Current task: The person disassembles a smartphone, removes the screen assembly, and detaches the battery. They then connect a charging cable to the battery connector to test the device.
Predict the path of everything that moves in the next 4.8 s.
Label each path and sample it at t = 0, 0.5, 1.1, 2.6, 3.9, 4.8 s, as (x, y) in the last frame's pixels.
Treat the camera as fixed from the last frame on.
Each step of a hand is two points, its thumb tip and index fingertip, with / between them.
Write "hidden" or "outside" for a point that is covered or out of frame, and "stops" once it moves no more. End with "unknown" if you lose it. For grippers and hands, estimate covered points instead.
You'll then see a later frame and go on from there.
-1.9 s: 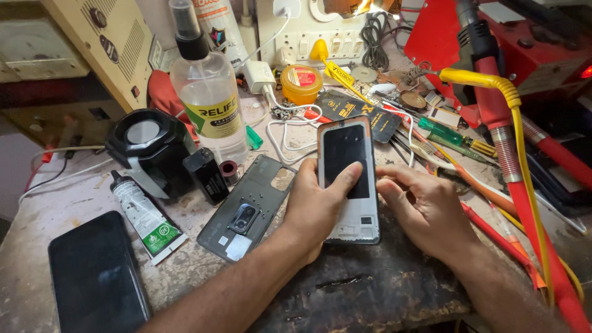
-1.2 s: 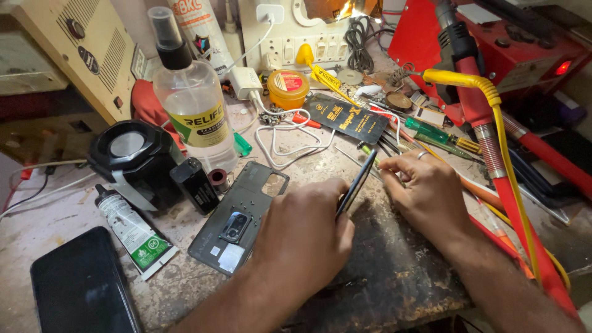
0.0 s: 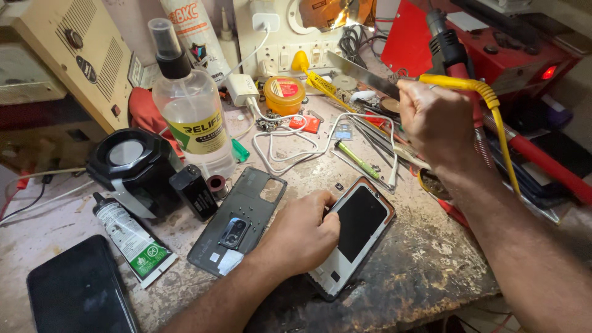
smartphone without back cover: (352, 237) (351, 236) (351, 236) (339, 224) (336, 222) (334, 220)
flat black packet with gold print: (363, 74) (338, 93) (337, 88) stops
left hand: (331, 214)/(333, 208) (330, 216)/(332, 210) (331, 215)/(333, 211) (319, 203)/(319, 198) stops
right hand: (402, 91)/(401, 83) (372, 105)/(370, 100) (388, 145)/(374, 130) (464, 151)/(451, 132) (400, 132)/(386, 118) (380, 125)/(376, 116)

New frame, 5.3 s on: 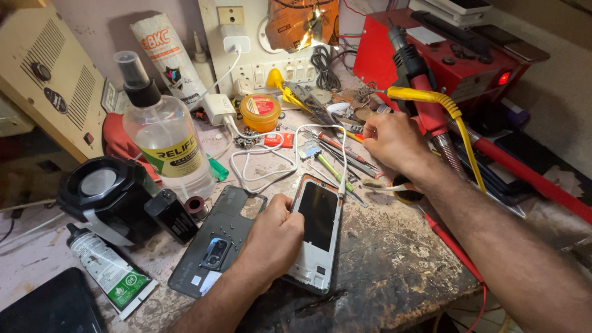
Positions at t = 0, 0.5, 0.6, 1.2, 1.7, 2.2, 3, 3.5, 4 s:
smartphone without back cover: (313, 233) (313, 233) (313, 233) (313, 232) (313, 232) (312, 230) (303, 220) (307, 224) (316, 206)
left hand: (293, 216)/(294, 211) (292, 216)/(295, 210) (291, 216)/(293, 210) (292, 214)/(294, 209) (292, 214)/(294, 209) (292, 212)/(294, 207) (282, 203)/(283, 199) (288, 207)/(288, 202) (309, 219)/(299, 203)
right hand: (368, 141)/(369, 138) (352, 140)/(355, 139) (353, 140)/(349, 136) (358, 137)/(356, 138) (362, 137)/(355, 137) (354, 143)/(353, 141) (365, 126)/(372, 125) (417, 204)/(410, 187) (374, 145)/(380, 141)

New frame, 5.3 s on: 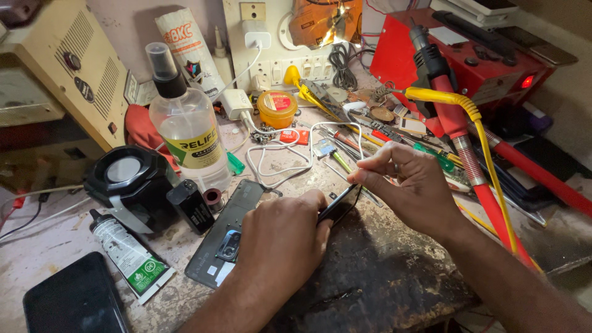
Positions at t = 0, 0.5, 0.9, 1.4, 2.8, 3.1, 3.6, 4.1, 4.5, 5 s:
smartphone without back cover: (335, 207) (334, 207) (335, 207) (334, 207) (336, 211) (336, 211) (349, 201) (395, 174) (394, 172) (387, 176)
left hand: (328, 224)/(319, 210) (329, 225)/(318, 212) (330, 225)/(319, 211) (327, 223)/(318, 208) (294, 181)/(292, 193) (293, 179)/(295, 191) (278, 176)/(283, 182) (327, 202)/(321, 186) (311, 173)/(318, 176) (239, 244)/(233, 237)
right hand: (360, 178)/(362, 171) (358, 178)/(360, 172) (356, 178)/(359, 173) (360, 164)/(360, 162) (353, 209)/(343, 175) (352, 207)/(347, 175) (358, 196)/(349, 171) (408, 174)/(405, 152) (406, 174)/(404, 150) (398, 176)/(399, 152)

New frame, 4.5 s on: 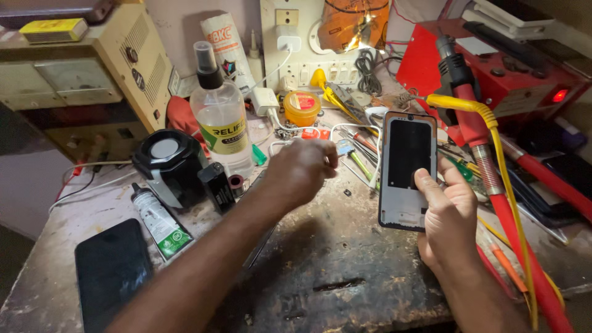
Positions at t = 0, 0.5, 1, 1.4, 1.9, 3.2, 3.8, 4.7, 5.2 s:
smartphone without back cover: (408, 171) (401, 174) (393, 176) (357, 172) (354, 176) (343, 178) (338, 178) (343, 184) (343, 185)
left hand: (329, 166)/(336, 169) (258, 220)/(254, 213) (238, 220)/(260, 192) (352, 206)/(340, 190) (331, 168)/(278, 136) (355, 158)/(309, 139) (344, 152)/(307, 133) (324, 147)/(316, 137) (325, 153)/(322, 155)
right hand: (419, 173)/(420, 151) (411, 174)/(415, 153) (406, 175)/(407, 153) (366, 182)/(369, 157) (388, 196)/(391, 178) (384, 212)/(387, 212) (369, 207)/(370, 201) (344, 136)/(332, 115) (339, 126)/(333, 123)

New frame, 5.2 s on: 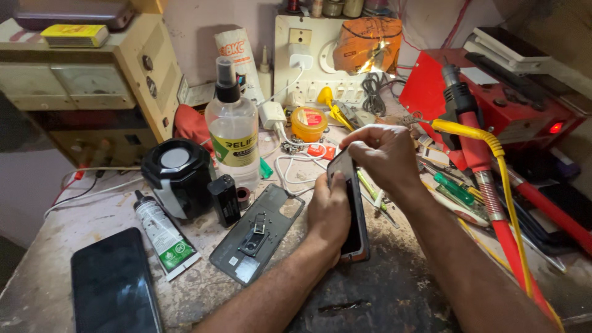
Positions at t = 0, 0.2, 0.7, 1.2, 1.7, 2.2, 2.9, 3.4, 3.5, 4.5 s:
smartphone without back cover: (352, 205) (359, 210) (372, 209) (379, 201) (384, 198) (372, 207) (376, 204) (382, 197) (384, 197) (401, 208)
left hand: (337, 172)/(331, 174) (361, 172)/(342, 171) (401, 199)/(370, 162) (410, 220)/(376, 157) (415, 230)/(376, 157) (402, 204)/(376, 156) (410, 215)/(370, 160) (411, 229)/(374, 161) (415, 231)/(377, 159) (413, 250)/(393, 171)
right hand: (351, 146)/(345, 143) (361, 142)/(356, 138) (410, 158)/(397, 152) (425, 182)/(422, 146) (425, 183)/(425, 166) (408, 165)/(398, 150) (417, 172)/(429, 153) (429, 189)/(445, 166) (434, 190)/(448, 165) (432, 196)/(408, 164)

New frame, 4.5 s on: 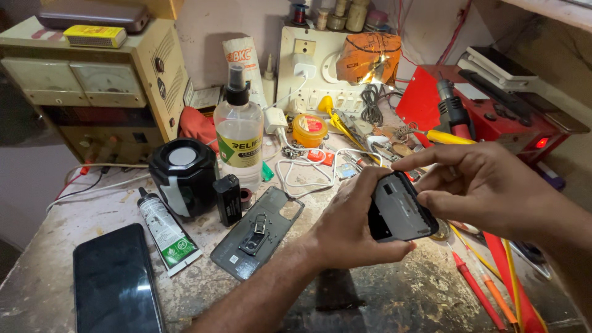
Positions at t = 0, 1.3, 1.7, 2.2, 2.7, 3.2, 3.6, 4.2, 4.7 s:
smartphone without back cover: (396, 211) (386, 201) (355, 216) (356, 215) (356, 215) (354, 217) (353, 217) (347, 216) (345, 217)
left hand: (407, 249)/(390, 175) (365, 184)/(315, 172) (367, 181)/(327, 168) (375, 187)/(328, 161) (378, 194)/(325, 160) (336, 178)/(328, 157) (336, 175)/(329, 157) (331, 176)/(331, 159) (327, 175)/(329, 157)
right hand: (424, 200)/(403, 170) (451, 213)/(448, 190) (391, 252)/(385, 237) (390, 264)/(392, 249) (388, 268)/(388, 236) (373, 252)/(367, 194) (367, 231)/(364, 185) (354, 209)/(344, 142) (344, 200)/(342, 143)

